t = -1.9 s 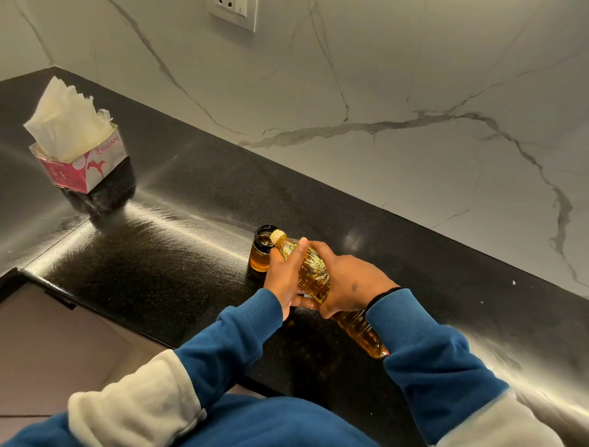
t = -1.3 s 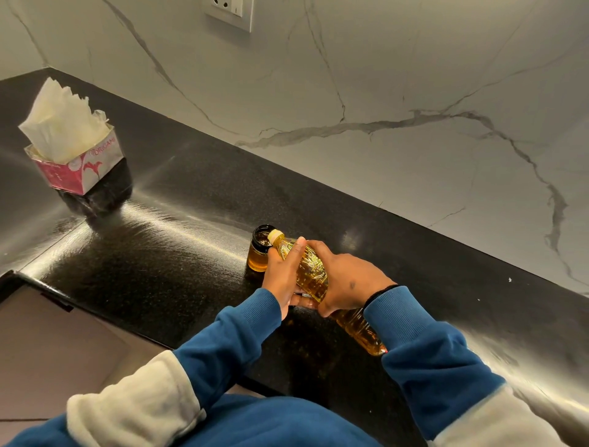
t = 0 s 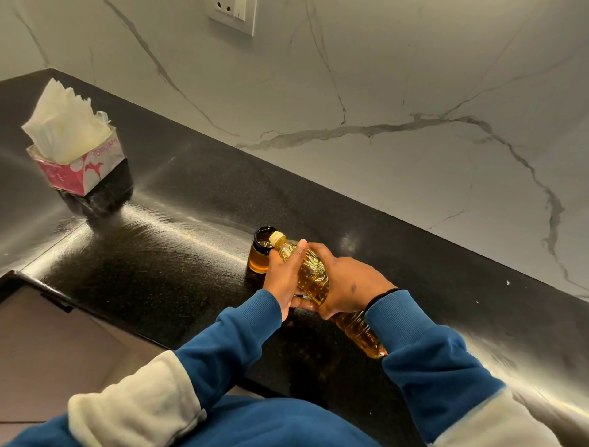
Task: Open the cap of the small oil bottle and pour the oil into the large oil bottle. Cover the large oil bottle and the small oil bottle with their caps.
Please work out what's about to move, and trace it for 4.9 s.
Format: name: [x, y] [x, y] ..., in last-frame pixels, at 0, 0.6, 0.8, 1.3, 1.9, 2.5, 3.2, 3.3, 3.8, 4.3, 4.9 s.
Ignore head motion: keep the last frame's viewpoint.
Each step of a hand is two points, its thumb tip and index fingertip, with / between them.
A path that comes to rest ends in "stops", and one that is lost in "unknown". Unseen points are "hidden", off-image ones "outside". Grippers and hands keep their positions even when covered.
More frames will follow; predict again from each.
large clear plastic oil bottle: [326, 293] [323, 296] [321, 297] [321, 266] [388, 230] [484, 267] [457, 295] [457, 297] [443, 291] [442, 296] [442, 296]
red bottle cap: hidden hidden hidden hidden hidden [398, 351] [398, 351] [398, 351] [398, 351] [398, 351] [414, 336]
left hand: [304, 241]/[292, 247] [309, 243]/[302, 255] [310, 244]/[305, 257] [322, 227]/[313, 228] [398, 213]/[379, 184] [464, 262]/[458, 221] [440, 277]/[427, 248] [440, 278]/[428, 246] [421, 291]/[381, 254] [386, 334]/[385, 337] [384, 342]/[391, 348]
right hand: [320, 314]/[307, 242] [313, 318]/[309, 244] [308, 316]/[309, 244] [296, 284]/[318, 210] [335, 241]/[398, 181] [404, 267]/[461, 229] [390, 289]/[430, 261] [390, 290]/[430, 262] [396, 318]/[419, 279] [394, 359]/[395, 329] [387, 353]/[380, 342]

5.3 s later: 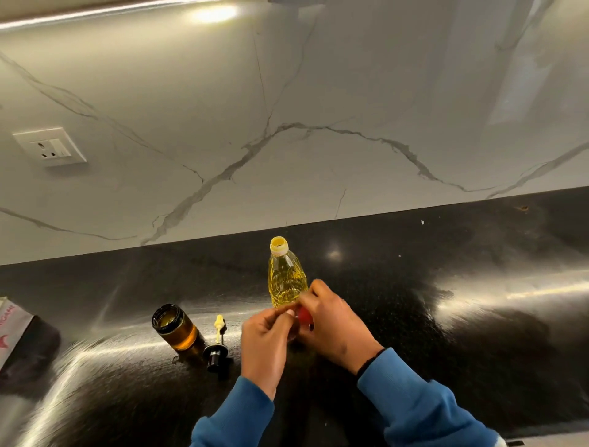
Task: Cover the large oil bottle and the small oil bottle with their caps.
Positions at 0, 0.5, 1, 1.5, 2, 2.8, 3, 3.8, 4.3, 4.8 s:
red bottle cap: [303, 316] [288, 231] [278, 241] [278, 243] [280, 243] [272, 240] [273, 240] [275, 240] stops
left hand: [290, 312]/[302, 306] [270, 242]/[270, 226] [293, 252]/[294, 242] [292, 255]/[292, 258] [301, 249]/[299, 255] [302, 270]/[293, 257] [303, 273]/[294, 256] [303, 269]/[292, 244] stops
right hand: [293, 315]/[296, 302] [281, 236]/[279, 219] [277, 247]/[273, 240] [273, 245]/[268, 233] [275, 246]/[269, 233] [251, 239]/[269, 229] [254, 238]/[281, 238] [255, 235]/[285, 238] [265, 245]/[263, 230] [267, 244]/[276, 235]

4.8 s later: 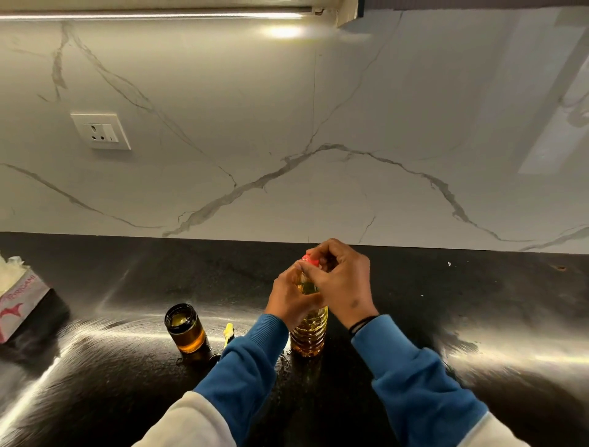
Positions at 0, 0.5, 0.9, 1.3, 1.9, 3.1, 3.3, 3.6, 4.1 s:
large clear plastic oil bottle: [309, 312] [309, 313] [308, 312] [306, 315] [308, 313] [292, 300] stops
black cap with yellow brush: [229, 335] [229, 335] [229, 335] [229, 335] [229, 335] [229, 335] [229, 335] [229, 335] [203, 358]
left hand: [327, 295]/[319, 270] [329, 294]/[321, 266] [325, 294]/[320, 269] [323, 288]/[317, 269] [327, 296]/[319, 268] [254, 311]/[240, 295] [211, 344]/[204, 336] [204, 361]/[200, 352] [210, 364]/[211, 352]
right hand: [299, 265]/[309, 257] [305, 272]/[313, 243] [301, 268]/[317, 250] [295, 266]/[320, 252] [298, 267]/[313, 249] [252, 284]/[267, 264] [212, 323]/[220, 301] [213, 346]/[229, 341] [215, 363]/[233, 360]

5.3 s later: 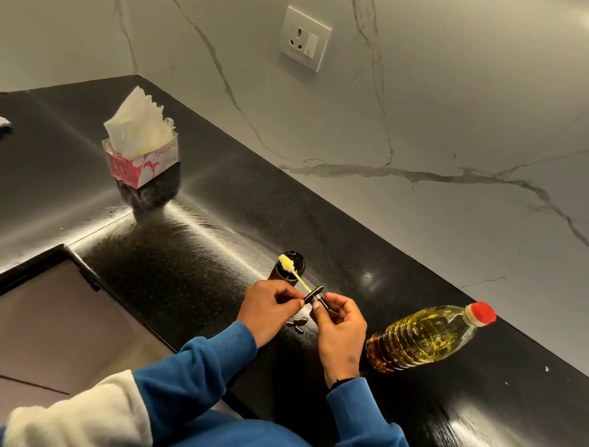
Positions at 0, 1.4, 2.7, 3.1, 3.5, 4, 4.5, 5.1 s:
black cap with yellow brush: [311, 293] [291, 259] [291, 260] stops
left hand: [301, 301]/[304, 296] [307, 278]/[302, 260] [309, 279]/[305, 255] [305, 280]/[304, 260] [307, 279]/[304, 263] [304, 279]/[301, 264] stops
right hand: [314, 304]/[323, 294] [299, 255]/[292, 243] [295, 258]/[297, 249] [291, 252]/[301, 254] [282, 245]/[300, 243] [292, 236]/[307, 253] [300, 246]/[304, 253] [287, 245]/[297, 246]

